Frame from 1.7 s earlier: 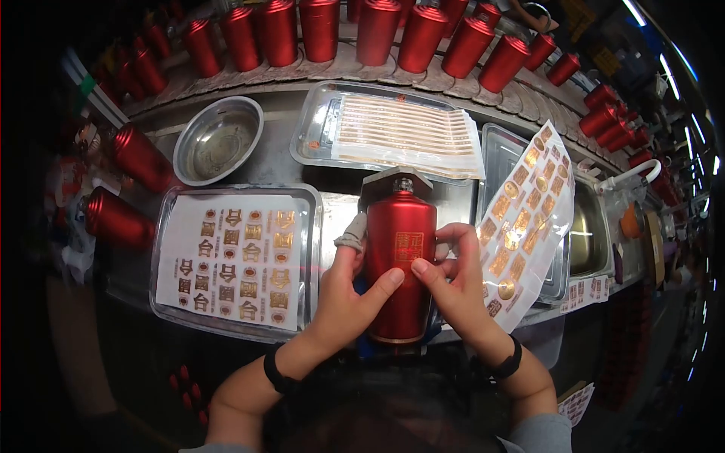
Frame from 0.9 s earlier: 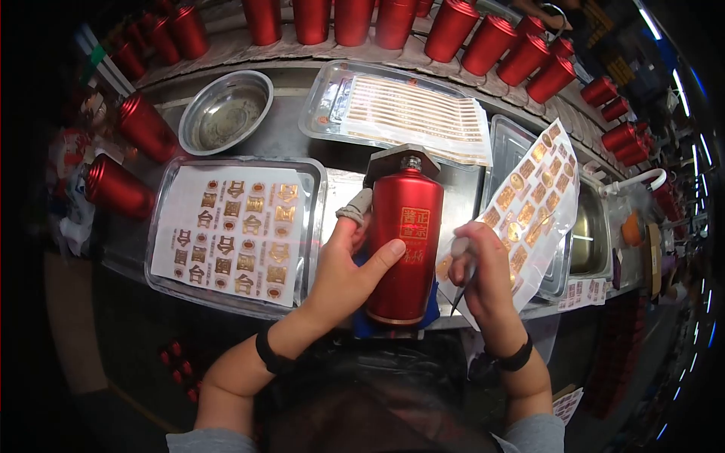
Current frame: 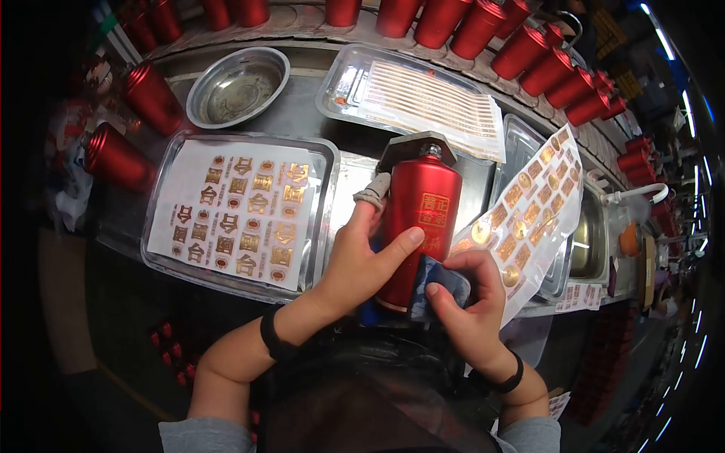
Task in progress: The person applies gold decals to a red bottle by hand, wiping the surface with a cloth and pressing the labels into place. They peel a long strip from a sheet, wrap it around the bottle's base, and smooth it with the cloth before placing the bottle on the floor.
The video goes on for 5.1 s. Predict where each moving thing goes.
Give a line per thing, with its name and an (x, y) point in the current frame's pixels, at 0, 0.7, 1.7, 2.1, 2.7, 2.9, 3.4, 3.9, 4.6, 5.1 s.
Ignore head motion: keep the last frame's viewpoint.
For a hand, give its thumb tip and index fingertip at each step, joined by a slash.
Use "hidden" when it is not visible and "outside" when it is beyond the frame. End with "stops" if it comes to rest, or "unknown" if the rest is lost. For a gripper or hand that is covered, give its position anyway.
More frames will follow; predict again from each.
red bottle with gold decal: (417, 230) (418, 230) (419, 231) (421, 230) (423, 230) (421, 230) (415, 229) (418, 228) (421, 229) (407, 251)
small blue squeegee card: (438, 287) (440, 285) (442, 285) (472, 215) (487, 215) (460, 243) (467, 188) (468, 211) (479, 234) (451, 278)
left hand: (419, 232)/(394, 184) (419, 234)/(391, 181) (418, 234)/(391, 183) (420, 240)/(392, 182) (427, 250)/(396, 183) (425, 252)/(392, 187) (399, 232)/(392, 187) (406, 234)/(391, 195) (414, 250)/(431, 208) (391, 204)/(382, 189)
right hand: (431, 286)/(447, 262) (431, 286)/(448, 263) (440, 285)/(456, 260) (442, 204)/(462, 208) (488, 207)/(496, 194) (450, 250)/(466, 225) (453, 195)/(447, 174) (460, 216)/(466, 203) (474, 232)/(484, 223) (450, 277)/(454, 273)

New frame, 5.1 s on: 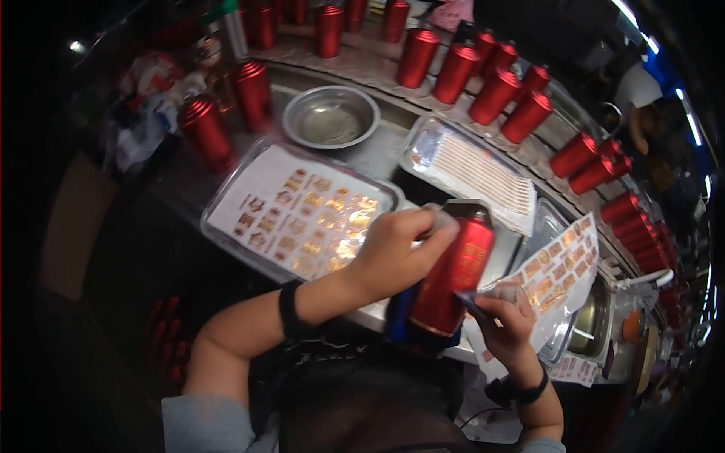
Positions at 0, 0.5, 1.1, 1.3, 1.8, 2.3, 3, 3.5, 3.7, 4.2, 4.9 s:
red bottle with gold decal: (453, 274) (455, 278) (269, 345) (179, 357) (205, 364) (204, 365) hidden hidden hidden hidden hidden
plain red bottle: (207, 134) (207, 134) (207, 134) (207, 134) (207, 134) (207, 134) (207, 134) (204, 132) (198, 134) (343, 221) (454, 278)
left hand: (451, 239)/(445, 229) (485, 214)/(469, 205) (242, 285)/(240, 269) (174, 351)/(164, 339) (204, 360)/(199, 366) (202, 362)/(200, 365) (157, 257)/(146, 250) (204, 109)/(186, 104) (189, 109)/(175, 100) (302, 193)/(302, 119) (486, 261)/(463, 222)
right hand: (474, 308)/(480, 301) (426, 338)/(472, 291) (356, 377)/(332, 347) (312, 368)/(265, 315) (423, 310)/(415, 266) (427, 325)/(440, 278) (457, 304)/(476, 264) (514, 320)/(534, 294) (510, 316)/(527, 289) (446, 331)/(479, 275) (441, 344)/(483, 283)

